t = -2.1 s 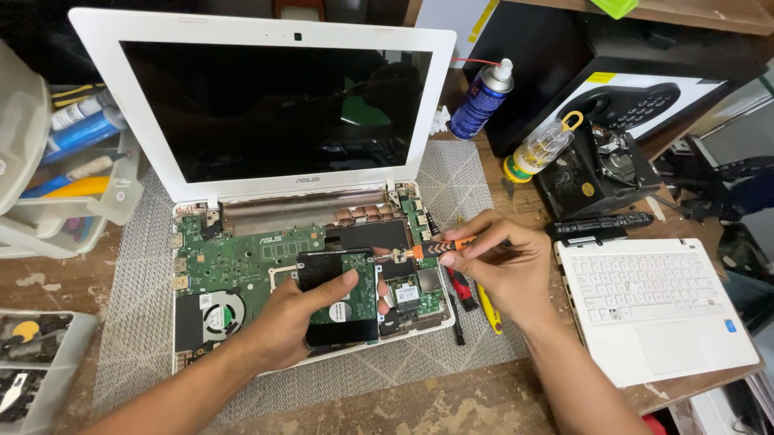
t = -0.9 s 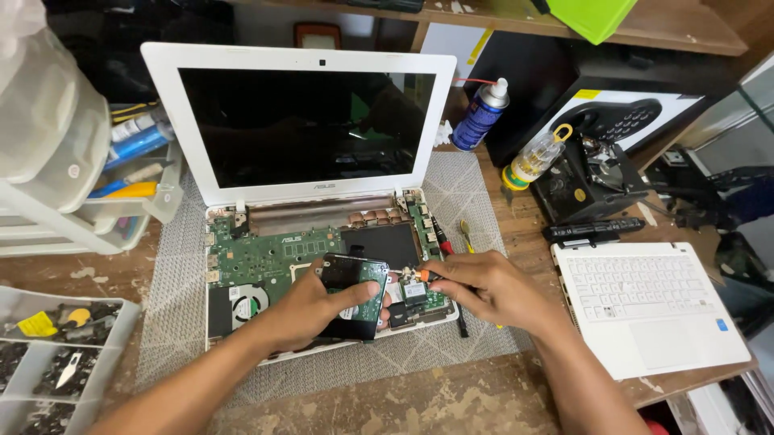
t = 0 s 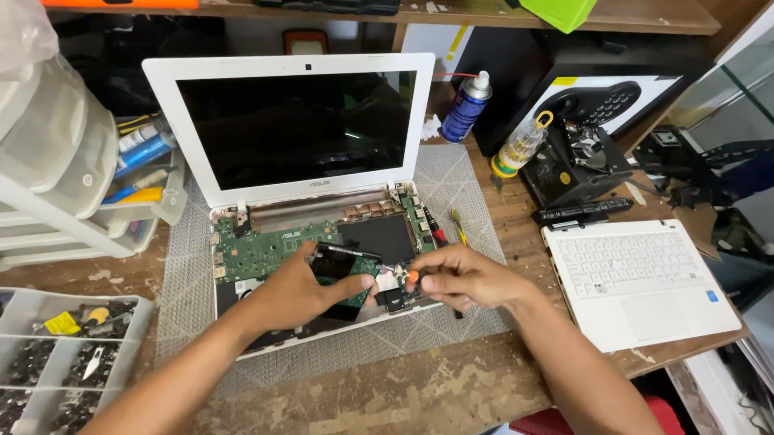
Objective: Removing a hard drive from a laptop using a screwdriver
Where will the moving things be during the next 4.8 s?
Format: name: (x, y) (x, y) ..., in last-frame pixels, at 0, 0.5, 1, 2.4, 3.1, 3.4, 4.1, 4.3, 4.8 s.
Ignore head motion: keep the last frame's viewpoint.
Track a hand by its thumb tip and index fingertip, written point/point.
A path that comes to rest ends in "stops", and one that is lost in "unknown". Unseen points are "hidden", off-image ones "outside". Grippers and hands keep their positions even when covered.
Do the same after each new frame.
orange and black screwdriver: (415, 277) (403, 276) (415, 268) (451, 228) (454, 211) (451, 221) (445, 217) stops
red and black screwdriver: (437, 233) (437, 233) (437, 233) (437, 233) (437, 233) (437, 238) (434, 248) (436, 247) (429, 253)
left hand: (372, 297)/(337, 284) (356, 283)/(333, 285) (395, 278)/(368, 265) (355, 277)/(362, 268) (348, 268)/(367, 247) (354, 259)/(364, 247) (344, 255)/(363, 227) (343, 254)/(363, 229) (348, 260)/(365, 240)
right hand: (424, 283)/(403, 288) (404, 288)/(385, 268) (423, 271)/(405, 273) (436, 238)/(435, 232) (443, 249)/(445, 237) (439, 263)/(446, 251) (444, 260)/(427, 255) (441, 259)/(427, 254) (433, 263)/(417, 256)

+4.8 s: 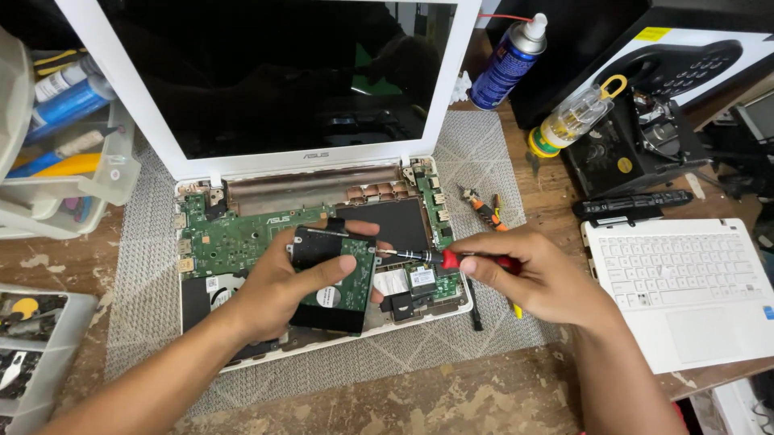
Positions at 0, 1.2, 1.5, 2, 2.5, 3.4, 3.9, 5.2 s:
hard drive with green circuit board: (331, 282) (323, 286) (317, 289) (315, 287) (321, 286) (320, 282) stops
red and black screwdriver: (460, 260) (447, 309) (457, 328) (495, 359) (538, 379) (449, 315) (439, 319) (404, 317)
left hand: (353, 263)/(376, 231) (353, 284)/(370, 252) (363, 279)/(365, 268) (376, 283)/(368, 279) (384, 276)/(367, 279) (379, 271)/(371, 265) (375, 268)/(361, 266) (374, 262)/(352, 266)
right hand: (462, 268)/(440, 255) (443, 285)/(416, 291) (432, 288)/(411, 278) (433, 273)/(420, 253) (439, 272)/(426, 266) (435, 264)/(444, 258) (437, 264)/(450, 259) (437, 261)/(446, 253)

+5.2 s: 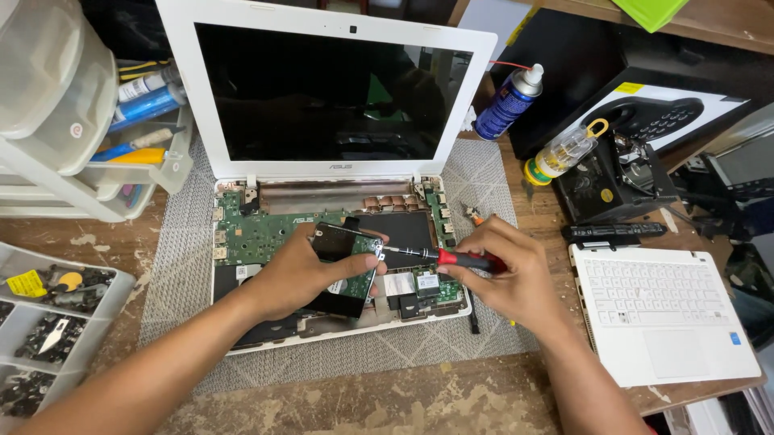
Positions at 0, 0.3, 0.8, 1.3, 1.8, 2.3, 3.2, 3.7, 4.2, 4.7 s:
left hand: (392, 258)/(370, 262) (380, 258)/(373, 262) (380, 257)/(377, 263) (379, 257)/(378, 263) (377, 259)/(380, 255) (378, 258)/(382, 254) (375, 255)/(382, 251) (374, 256)/(377, 255) (378, 257)/(378, 258) (386, 256)/(375, 258)
right hand: (443, 265)/(452, 258) (447, 262)/(449, 269) (445, 261)/(449, 267) (444, 262)/(448, 263) (446, 263)/(445, 265) (443, 271)/(446, 263) (440, 267)/(438, 267) (441, 271)/(438, 267) (439, 269)/(439, 266) (449, 259)/(451, 259)

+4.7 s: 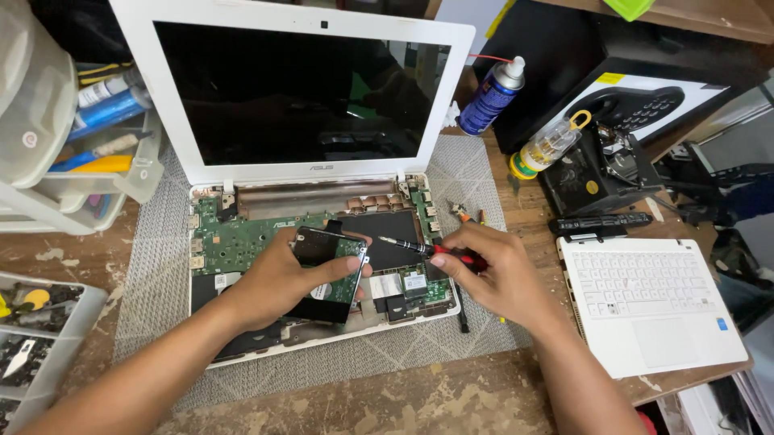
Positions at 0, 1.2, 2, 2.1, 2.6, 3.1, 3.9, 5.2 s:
hard drive with green circuit board: (327, 274) (382, 272) (381, 287) stops
red and black screwdriver: (444, 253) (483, 247) (473, 254) (471, 257) (462, 258) (463, 265) (457, 271) hidden
left hand: (369, 259)/(358, 261) (399, 252)/(388, 227) (408, 269)/(412, 243) stops
right hand: (435, 259)/(438, 258) (465, 242)/(457, 250) (441, 248)/(436, 253) (441, 250)/(435, 252) (439, 257)/(432, 264) (441, 266)/(427, 259) (436, 275)/(426, 267) (439, 278)/(436, 272)

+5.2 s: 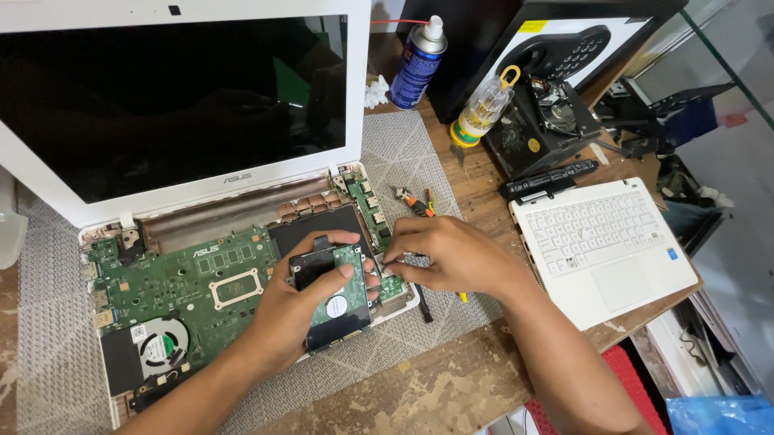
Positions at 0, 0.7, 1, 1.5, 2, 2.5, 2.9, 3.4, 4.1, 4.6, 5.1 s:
right hand: (391, 272)/(386, 266) (394, 258)/(395, 258) (396, 253)/(386, 248) (394, 259)/(378, 240) (394, 257)/(381, 240) (392, 258)/(379, 243) (396, 252)/(381, 239) (392, 257)/(377, 245) (397, 261)/(383, 243) (395, 254)/(381, 239) (394, 251)/(381, 233)

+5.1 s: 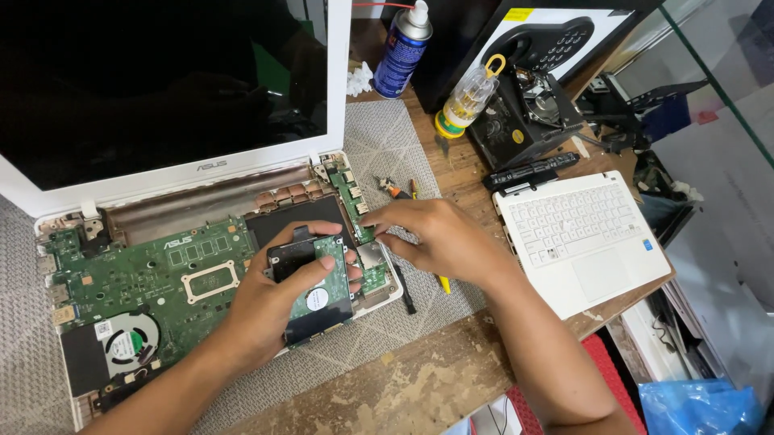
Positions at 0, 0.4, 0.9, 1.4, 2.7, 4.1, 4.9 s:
hard drive with green circuit board: (311, 288) (310, 288) (310, 289) (309, 286) (307, 300) (297, 257) (303, 239)
left hand: (334, 261)/(340, 230) (334, 262)/(339, 230) (333, 262)/(340, 230) (329, 273)/(330, 226) (335, 257)/(312, 269) (275, 229)/(270, 225) (342, 279)/(306, 234)
right hand: (378, 242)/(364, 224) (370, 248)/(360, 225) (379, 231)/(366, 214) (399, 232)/(368, 215) (361, 264)/(349, 266) (345, 300)/(347, 266) (349, 289)/(353, 258)

